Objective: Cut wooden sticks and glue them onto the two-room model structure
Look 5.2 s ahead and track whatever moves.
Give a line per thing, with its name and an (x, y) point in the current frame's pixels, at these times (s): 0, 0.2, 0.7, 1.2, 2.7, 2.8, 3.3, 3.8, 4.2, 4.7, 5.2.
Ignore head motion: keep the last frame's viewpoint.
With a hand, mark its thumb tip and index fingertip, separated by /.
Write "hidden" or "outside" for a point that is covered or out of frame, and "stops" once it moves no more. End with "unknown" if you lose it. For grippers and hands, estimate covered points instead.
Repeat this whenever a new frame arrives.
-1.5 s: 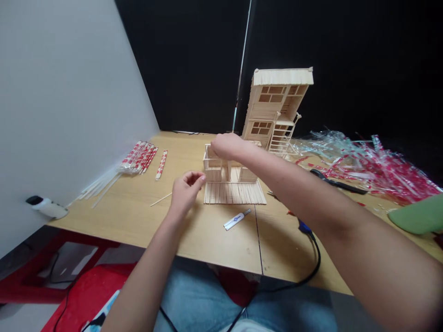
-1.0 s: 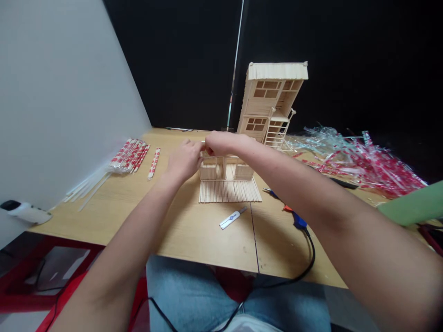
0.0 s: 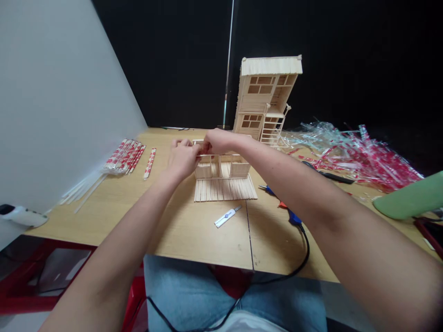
short wooden stick: hidden hidden (211, 154) (208, 161) stops
left hand: (200, 156)/(201, 154) (200, 156)/(201, 154) (198, 157)/(204, 155) (198, 159)/(204, 156) (200, 156)/(207, 153) (200, 157)/(208, 154) (200, 156)/(208, 150) (199, 156)/(207, 150) (200, 156)/(208, 150) (199, 156)/(206, 149) (191, 158)/(191, 160)
right hand: (211, 152)/(208, 157) (212, 152)/(208, 156) (220, 149)/(216, 151) (216, 163)/(215, 164) (216, 160)/(215, 161) (215, 160)/(214, 161) (220, 163)/(215, 158) (221, 163)/(216, 157) (217, 161)/(216, 160) stops

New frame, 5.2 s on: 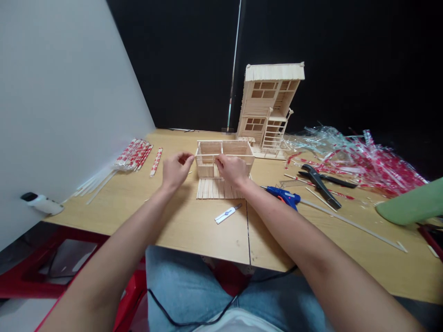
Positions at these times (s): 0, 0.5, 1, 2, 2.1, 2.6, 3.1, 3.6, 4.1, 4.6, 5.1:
short wooden stick: (210, 162) (211, 164) (211, 164) (219, 163) (219, 162) (212, 162) stops
left hand: (194, 157)/(194, 158) (204, 158)/(206, 160) (206, 156)/(206, 160) (212, 164)/(211, 168) (215, 164)/(214, 168) (214, 163)/(213, 164) (206, 159)/(205, 162) stops
right hand: (216, 159)/(217, 161) (217, 159)/(218, 161) (217, 159)/(218, 162) (225, 168)/(226, 168) (227, 167)/(228, 169) (224, 165)/(223, 167) (217, 162)/(217, 165) (218, 159)/(218, 162) stops

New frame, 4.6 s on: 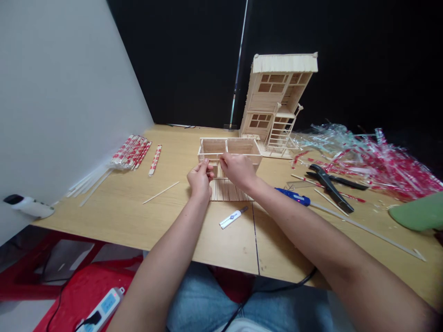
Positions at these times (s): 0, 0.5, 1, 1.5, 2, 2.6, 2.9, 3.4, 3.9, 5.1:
short wooden stick: (213, 160) (214, 160) (214, 160) (213, 161) (253, 173) (275, 185) (270, 180) (264, 178) (276, 182) (294, 188)
black cutting pliers: (330, 185) (330, 185) (330, 185) (330, 185) (330, 185) (330, 185) (331, 179) (343, 165) (295, 203) (316, 205)
left hand: (210, 156)/(209, 164) (212, 156)/(210, 163) (212, 157)/(211, 163) (213, 156)/(211, 163) (250, 179)/(251, 174) (278, 186)/(278, 189) (273, 183)/(271, 184) (268, 179)/(263, 183) (285, 183)/(275, 189) (305, 189)/(289, 194)
right hand: (222, 158)/(222, 161) (221, 159)/(222, 161) (221, 161)/(221, 159) (219, 160)/(219, 162) (262, 173)/(256, 176) (285, 186)/(280, 174) (333, 187)/(337, 167) (347, 181)/(344, 171) (296, 225)/(292, 219) (315, 221)/(310, 227)

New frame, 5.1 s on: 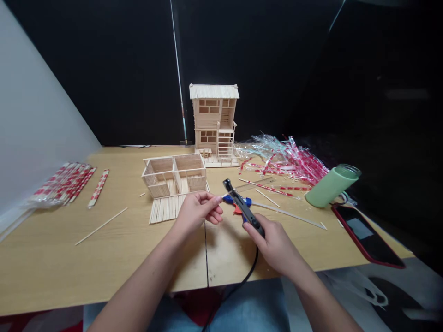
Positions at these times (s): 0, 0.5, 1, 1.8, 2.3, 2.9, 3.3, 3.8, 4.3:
short wooden stick: (221, 198) (219, 198) (173, 199) (164, 192) (159, 186) stops
black cutting pliers: (244, 208) (269, 185) (262, 185) (263, 191) stops
left hand: (227, 198)/(221, 204) (220, 199)/(219, 204) (174, 199)/(176, 201) (164, 192)/(164, 193) (157, 180)/(155, 186) stops
right hand: (244, 223)/(245, 228) (267, 193)/(275, 196) (256, 190)/(262, 181) (166, 191)/(166, 196) (175, 189)/(172, 189) (186, 192)/(183, 194) (186, 193)/(183, 196) stops

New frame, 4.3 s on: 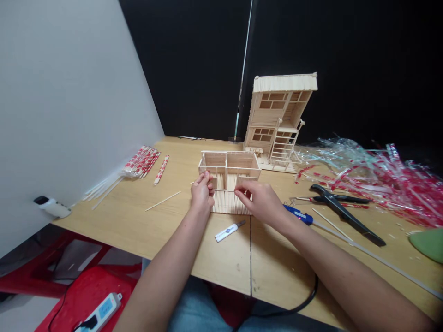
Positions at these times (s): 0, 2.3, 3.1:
short wooden stick: (212, 174) (219, 180) (277, 205)
black cutting pliers: (341, 209) hidden (304, 244)
left hand: (212, 171)/(209, 173) (228, 178)/(221, 181) (280, 203)/(269, 208)

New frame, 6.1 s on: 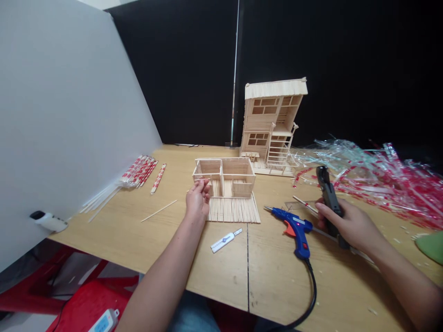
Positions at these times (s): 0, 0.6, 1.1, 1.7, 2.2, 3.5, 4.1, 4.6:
right hand: (315, 204)/(318, 209) (313, 205)/(316, 209) (313, 206)/(315, 208) (313, 207)/(316, 208) (312, 207)/(315, 208) (321, 214)/(336, 209) (319, 214)/(332, 205) unknown

